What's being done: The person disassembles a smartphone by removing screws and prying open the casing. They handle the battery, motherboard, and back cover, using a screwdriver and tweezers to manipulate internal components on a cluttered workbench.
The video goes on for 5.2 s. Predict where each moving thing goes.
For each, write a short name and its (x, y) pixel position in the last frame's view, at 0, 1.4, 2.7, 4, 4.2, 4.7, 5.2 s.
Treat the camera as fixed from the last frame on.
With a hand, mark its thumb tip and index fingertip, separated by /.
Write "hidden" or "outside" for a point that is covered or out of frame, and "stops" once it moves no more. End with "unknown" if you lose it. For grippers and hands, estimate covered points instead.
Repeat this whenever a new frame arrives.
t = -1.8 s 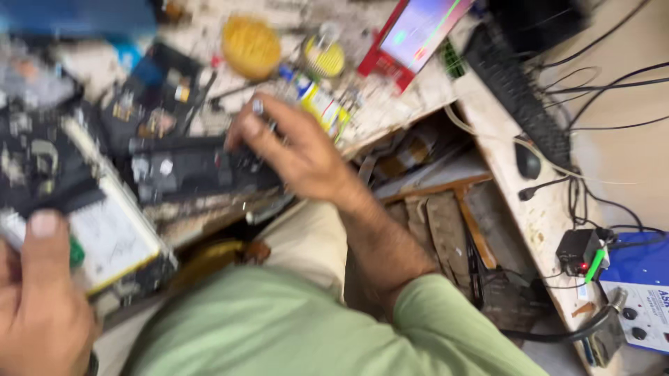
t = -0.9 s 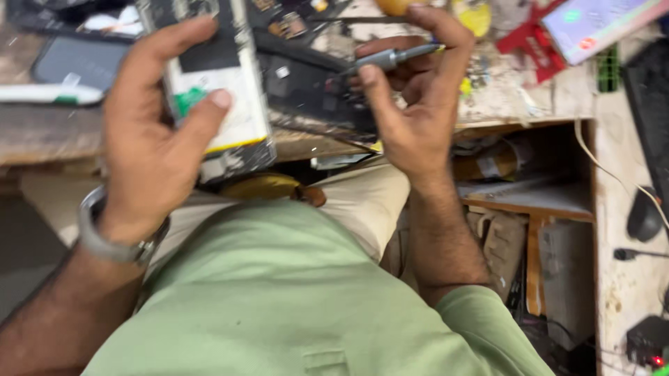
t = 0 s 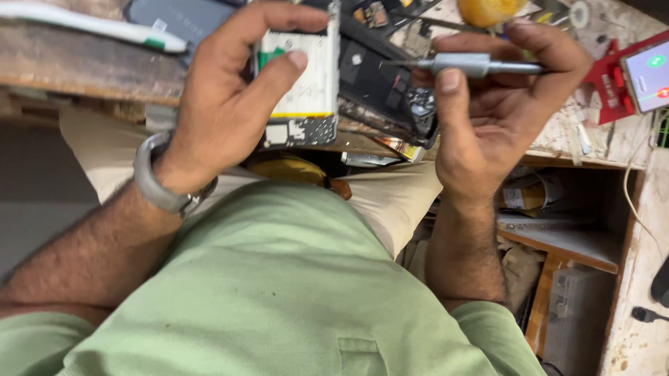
opened smartphone with exposed battery: (298, 52) (300, 30) (290, 42) (298, 36) stops
silver precision screwdriver: (468, 65) (411, 48) (378, 55) (419, 100) (410, 97) (379, 100) (361, 99)
left hand: (296, 59)/(316, 21) (319, 61)/(321, 43) (295, 54)/(302, 50) (291, 67)/(289, 12) (296, 62)/(296, 12) stops
right hand: (447, 65)/(515, 45) (398, 62)/(453, 48) (366, 77)/(409, 51) (411, 110)/(459, 97) (403, 110)/(446, 95) (378, 115)/(410, 97) (357, 113)/(386, 93)

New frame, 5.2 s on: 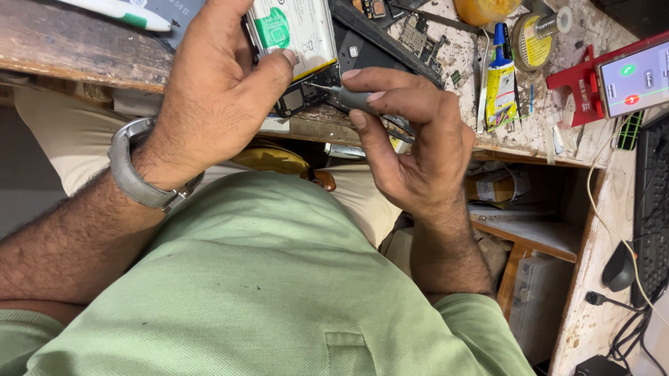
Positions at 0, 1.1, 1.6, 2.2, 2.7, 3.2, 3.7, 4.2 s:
opened smartphone with exposed battery: (291, 26) (292, 27) (293, 27) (293, 27) (294, 29) (291, 30) (283, 26) (266, 29)
silver precision screwdriver: (355, 99) (356, 100) (360, 101) (344, 99) (351, 103) (355, 101) (479, 96) (433, 117)
left hand: (288, 57)/(288, 2) (293, 60)/outside (293, 61)/outside (289, 61)/outside (294, 62)/outside (289, 61)/outside (273, 64)/outside (259, 61)/outside
right hand: (350, 112)/(382, 96) (354, 122)/(378, 84) (366, 122)/(400, 108) (348, 117)/(350, 78) (337, 98)/(348, 54) (348, 108)/(358, 66) (472, 94)/(522, 86) (430, 118)/(460, 115)

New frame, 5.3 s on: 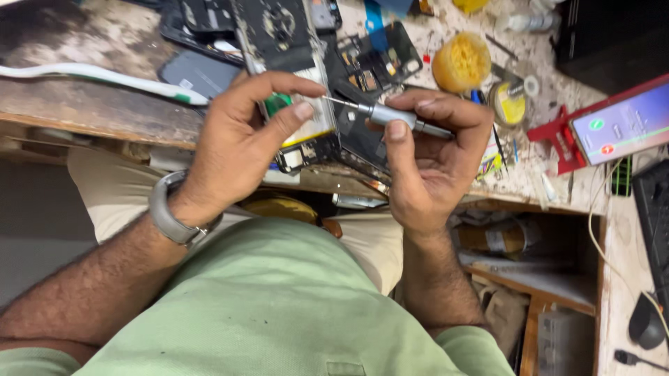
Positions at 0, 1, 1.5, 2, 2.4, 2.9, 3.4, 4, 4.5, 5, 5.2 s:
opened smartphone with exposed battery: (284, 75) (294, 83) (292, 85) (292, 83) (294, 83) (295, 86) (295, 86) (292, 84) (279, 88) (272, 85) (272, 78)
silver precision screwdriver: (393, 117) (380, 124) (382, 127) (379, 157) (366, 154) (346, 152) (365, 149) (360, 152) (360, 158) (362, 162) (366, 159)
left hand: (310, 107)/(317, 88) (312, 108)/(318, 99) (312, 113)/(319, 86) (298, 117)/(289, 49) (301, 116)/(293, 51) (302, 119)/(291, 44) (301, 122)/(291, 48) (305, 120)/(292, 44) (286, 121)/(271, 44) (278, 121)/(264, 46) (275, 120)/(261, 42)
right hand: (397, 122)/(432, 115) (377, 133)/(416, 128) (379, 135)/(421, 129) (380, 164)/(409, 158) (370, 158)/(388, 154) (358, 176)/(343, 142) (363, 163)/(375, 125) (358, 168)/(358, 136) (338, 156)/(359, 127) (343, 184)/(362, 153) (338, 167)/(358, 131)

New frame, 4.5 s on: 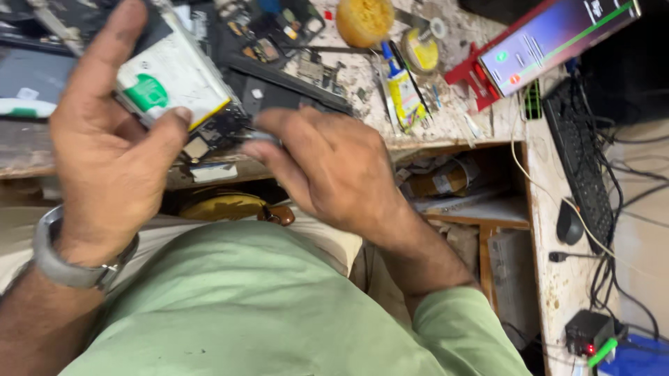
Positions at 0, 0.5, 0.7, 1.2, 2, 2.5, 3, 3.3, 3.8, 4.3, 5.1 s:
opened smartphone with exposed battery: (157, 73) (149, 70) (147, 62) (136, 55) (173, 37) (176, 16) (188, 21) (197, 35) (194, 37) (190, 30) (229, 61)
silver precision screwdriver: (263, 136) (267, 140) (270, 135) (249, 143) (367, 111) (367, 111) (367, 111) hidden hidden hidden hidden
curved metal tweezers: (385, 96) (385, 96) (385, 96) (385, 96) (381, 74) (374, 73) (428, 54) (312, 106) (331, 100) (328, 99) (317, 111)
left hand: (180, 110)/(126, 20) (173, 112)/(122, 23) (169, 111)/(117, 20) (164, 108)/(111, 14) (172, 66)/outside (153, 34)/outside (170, 44)/outside (197, 56)/outside (208, 64)/outside (215, 72)/outside (242, 92)/outside
right hand: (245, 139)/(256, 101) (261, 167)/(268, 129) (250, 150)/(257, 106) (248, 157)/(254, 133) (388, 91)/(395, 97) (375, 92)/(389, 88) (434, 60)/(442, 37) (337, 131)/(344, 98) (337, 110)/(362, 96) (333, 107)/(360, 98) (327, 118)/(364, 86)

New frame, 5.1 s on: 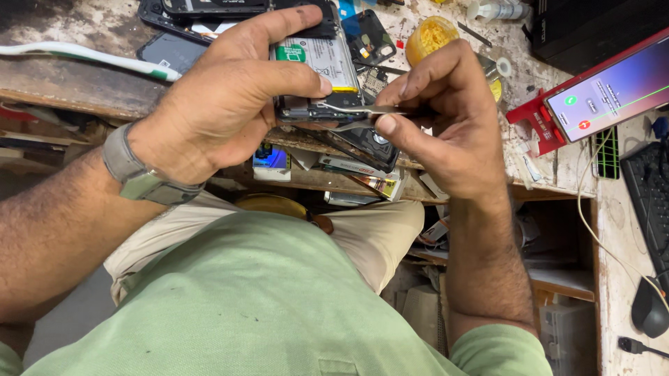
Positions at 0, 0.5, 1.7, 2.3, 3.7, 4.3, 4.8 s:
opened smartphone with exposed battery: (311, 61) (300, 46) (310, 63) (305, 53) (320, 71) (310, 57) (321, 62)
curved metal tweezers: (376, 112) (391, 115) (382, 116) (391, 116) (390, 128) (393, 120) (393, 122)
left hand: (316, 83)/(322, 12) (310, 65)/outside (319, 86)/(324, 11) (316, 76)/(320, 0) (328, 98)/(333, 20) (321, 80)/(316, 2) (330, 90)/(330, 11)
right hand: (384, 119)/(423, 95) (394, 123)/(436, 118) (390, 123)/(433, 104) (392, 123)/(438, 113) (398, 130)/(443, 107) (392, 122)/(433, 116) (391, 126)/(435, 111)

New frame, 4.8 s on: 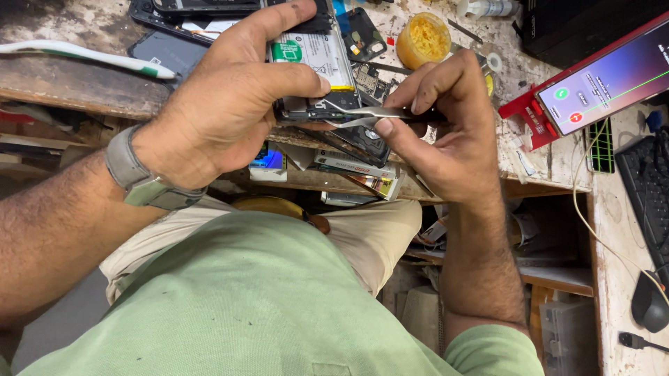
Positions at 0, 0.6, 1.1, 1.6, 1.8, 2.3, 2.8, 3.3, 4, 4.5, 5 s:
opened smartphone with exposed battery: (309, 57) (313, 62) (298, 43) (296, 30) (300, 41) (305, 41) (305, 41) (279, 22) (285, 24) outside (263, 78)
curved metal tweezers: (380, 113) (382, 117) (390, 115) (392, 115) (397, 125) (395, 131) (391, 125) (388, 129) (378, 95) (348, 2) (334, 37)
left hand: (318, 84)/(319, 8) (319, 87)/(321, 13) (309, 62)/outside (286, 52)/outside (293, 61)/outside (295, 62)/outside (294, 62)/outside (285, 54)/outside (288, 50)/outside outside (249, 113)/(254, 49)
right hand: (381, 119)/(424, 103) (385, 124)/(429, 103) (394, 122)/(439, 115) (396, 126)/(437, 130) (396, 134)/(439, 137) (395, 140)/(441, 145) (394, 142)/(428, 141) (408, 138)/(403, 128) (343, 100)/(369, 71) (312, 21)/(327, 1) (295, 102)/(308, 62)

